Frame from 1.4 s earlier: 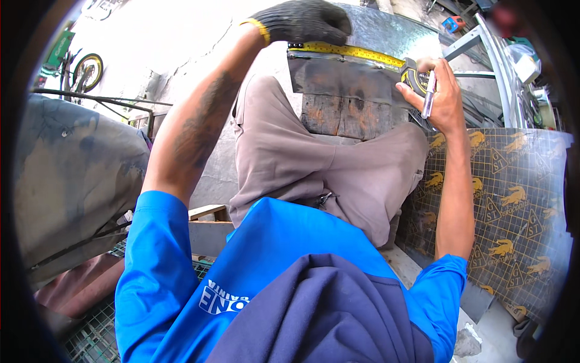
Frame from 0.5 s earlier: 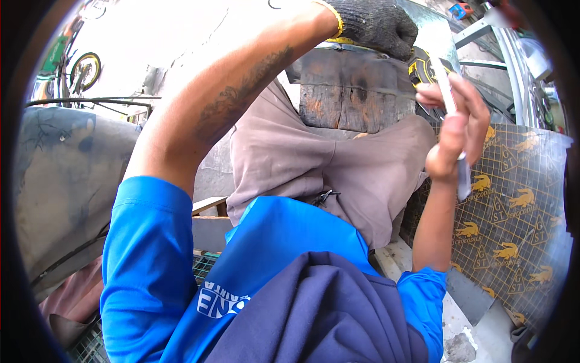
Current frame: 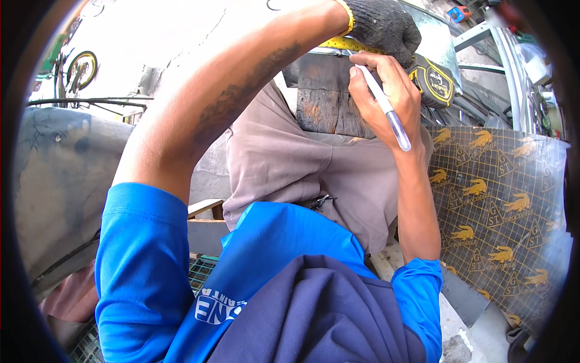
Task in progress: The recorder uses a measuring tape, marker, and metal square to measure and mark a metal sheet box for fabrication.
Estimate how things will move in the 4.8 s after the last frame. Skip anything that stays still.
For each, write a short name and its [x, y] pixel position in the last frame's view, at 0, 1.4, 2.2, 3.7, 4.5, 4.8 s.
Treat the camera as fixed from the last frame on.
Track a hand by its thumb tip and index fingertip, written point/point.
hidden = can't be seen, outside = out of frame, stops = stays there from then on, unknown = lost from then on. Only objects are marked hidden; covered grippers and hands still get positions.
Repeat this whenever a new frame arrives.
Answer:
galvanized sheet metal box: [428, 36] [428, 36] [428, 36] [428, 36] [372, 37] [374, 37]
black and yellow tape measure: [431, 82] [433, 81] [433, 81] [413, 121] [350, 124] [353, 120]
white marker pen: [381, 98] [392, 87] [394, 87] [423, 138] [350, 139] [350, 141]
left hand: [404, 54]/[400, 48] [400, 54]/[401, 49] [400, 56]/[398, 50] [365, 85]/[374, 62] outside outside
right hand: [356, 73]/[361, 61] [359, 64]/[364, 59] [359, 64]/[364, 58] [382, 130]/[426, 106] [337, 147]/[341, 125] [342, 140]/[342, 127]

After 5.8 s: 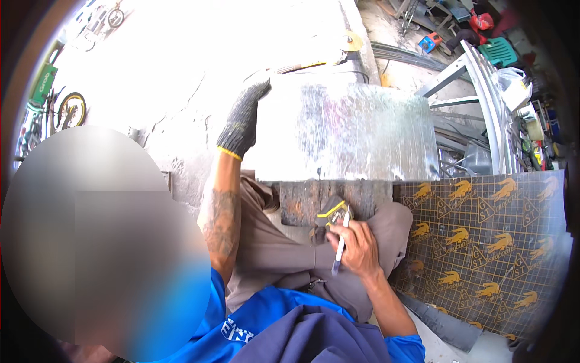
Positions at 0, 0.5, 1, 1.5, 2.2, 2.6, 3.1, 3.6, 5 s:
galvanized sheet metal box: [343, 132] [336, 139] [330, 145] [336, 168] [327, 187] [326, 188] [326, 188] [326, 186] [332, 129]
white marker pen: [342, 241] [418, 108] [393, 101] [399, 178] [371, 244] [370, 245] [370, 244] [374, 240] [408, 112]
left hand: [264, 103]/[266, 85] [285, 92]/[289, 94] [289, 103]/[286, 97] [294, 185]/[265, 143] [294, 204]/[263, 157] [294, 205]/[263, 157] [295, 203]/[264, 154] [294, 202]/[264, 152] [292, 102]/[275, 97]
right hand: [331, 236]/[335, 229] [408, 84]/[388, 85] [355, 67]/[353, 79] [393, 166]/[392, 137] [352, 205]/[354, 208] [352, 203]/[352, 205] [350, 200]/[351, 199] [351, 198]/[353, 196] [380, 85]/[371, 81]

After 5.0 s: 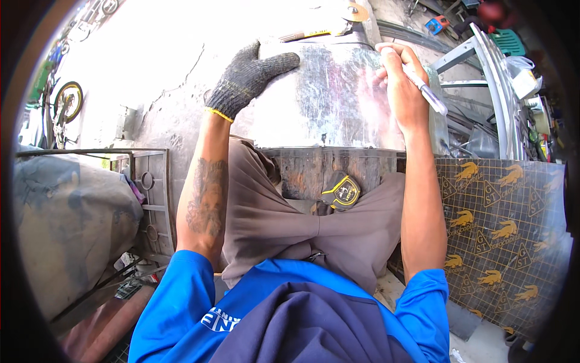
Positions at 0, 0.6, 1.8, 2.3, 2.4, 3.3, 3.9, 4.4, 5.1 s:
galvanized sheet metal box: [337, 98] [350, 103] [358, 97] [361, 98] [362, 98] [366, 100] stops
white marker pen: [419, 82] hidden [338, 231] [322, 228] stops
metal square ruler: hidden [498, 112] [339, 126] [321, 131] [322, 133] [316, 142] stops
left hand: [295, 68]/[276, 64] [266, 60]/[266, 56] [306, 44]/[300, 21] [314, 54]/[313, 41] stops
right hand: [388, 52]/[379, 48] [496, 104]/[506, 102] [322, 208]/[341, 199] [306, 207]/[325, 191] stops

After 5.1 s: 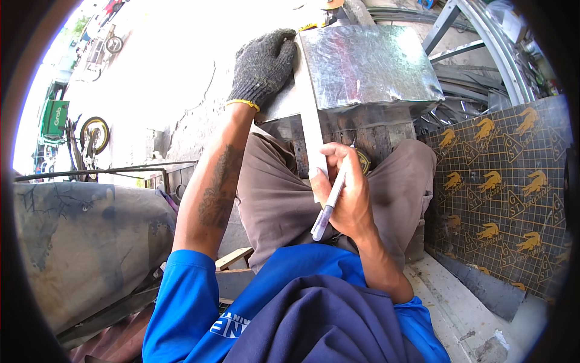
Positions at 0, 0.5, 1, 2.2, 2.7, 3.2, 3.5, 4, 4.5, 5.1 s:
white marker pen: [333, 195] [339, 194] [337, 196] [338, 196] [338, 196] [338, 196] [340, 195] [342, 195] [388, 180] [343, 27]
left hand: [291, 43]/[289, 34] [291, 43]/[289, 34] [306, 49]/[290, 32] [309, 52]/[289, 33] [308, 52]/[288, 32] [307, 50]/[288, 32] [307, 50]/[288, 32] [308, 49]/[288, 32] [303, 81]/[294, 42] [303, 94]/[296, 54]

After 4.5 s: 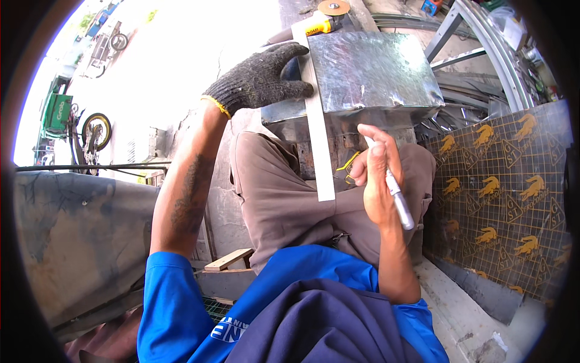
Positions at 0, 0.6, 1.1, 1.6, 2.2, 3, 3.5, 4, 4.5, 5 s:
white marker pen: [390, 181] [349, 33] [344, 34] [355, 39] [367, 78] [388, 96] [342, 36] [345, 33] [368, 76] [360, 161]
left hand: [309, 84]/[301, 46] [309, 97]/[303, 58] [310, 98]/[304, 57] [309, 98]/[304, 58] [308, 96]/[304, 59] [309, 96]/[304, 56] [311, 98]/[303, 55] [312, 97]/[303, 54] [309, 96]/[305, 56] [308, 100]/[301, 59]
right hand: [372, 146]/[359, 132] [322, 28]/[322, 31] [319, 27]/[319, 35] [325, 37]/[332, 52] [333, 75]/[338, 84] [347, 83]/[345, 80] [317, 29]/[322, 34] [320, 28]/[325, 37] [336, 70]/[346, 86] [333, 144]/[345, 138]

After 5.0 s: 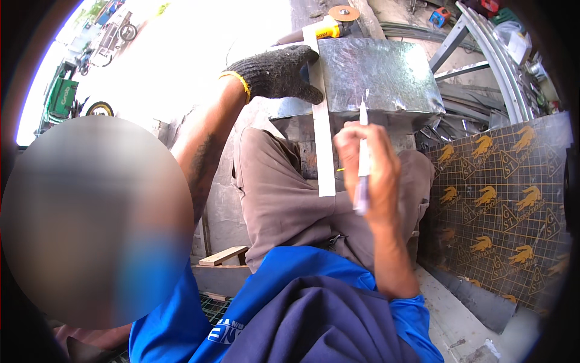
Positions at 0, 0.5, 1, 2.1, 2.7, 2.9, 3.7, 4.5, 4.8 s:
galvanized sheet metal box: [358, 77] [347, 79] [354, 83] [351, 79] [343, 90] [340, 93] [345, 93] [345, 92] [350, 87]
white marker pen: [363, 159] [392, 197] [497, 166] [516, 110] [357, 159] [357, 157] [357, 157] [358, 158] [372, 159]
metal square ruler: [321, 113] [362, 104] [509, 114] [492, 56] hidden hidden hidden hidden hidden
left hand: [316, 99]/[312, 60] [272, 66]/[264, 55] [267, 125]/[267, 107] [289, 118]/[288, 110] [283, 119]/[285, 100] [281, 116]/[287, 92] [281, 117]/[287, 92] [284, 115]/[286, 94] [286, 117]/[285, 95]
right hand: [339, 140]/[350, 136] [365, 186]/[386, 180] [488, 142]/[498, 150] [512, 92]/[514, 88] [344, 142]/[336, 135] [344, 140]/[335, 133] [345, 138]/[333, 131] [344, 140]/[334, 132] [361, 138]/[352, 128]

